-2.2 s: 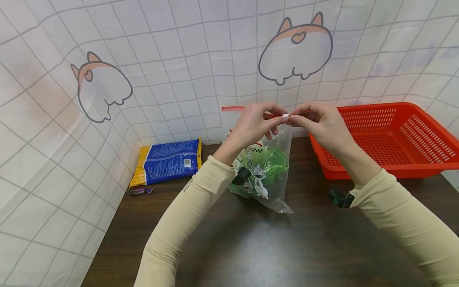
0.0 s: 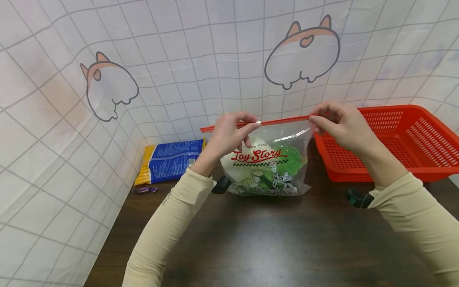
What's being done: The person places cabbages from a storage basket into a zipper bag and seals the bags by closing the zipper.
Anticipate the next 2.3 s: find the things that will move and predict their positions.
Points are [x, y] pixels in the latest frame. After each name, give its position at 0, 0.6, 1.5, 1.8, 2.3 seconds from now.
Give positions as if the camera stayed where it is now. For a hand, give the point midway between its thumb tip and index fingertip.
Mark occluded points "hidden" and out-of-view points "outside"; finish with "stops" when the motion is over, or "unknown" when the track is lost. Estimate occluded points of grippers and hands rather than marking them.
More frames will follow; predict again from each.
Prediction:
left hand: [257, 126] [239, 127] [224, 129] [220, 129] unknown
right hand: [306, 121] [314, 121] [320, 124] [321, 125] unknown

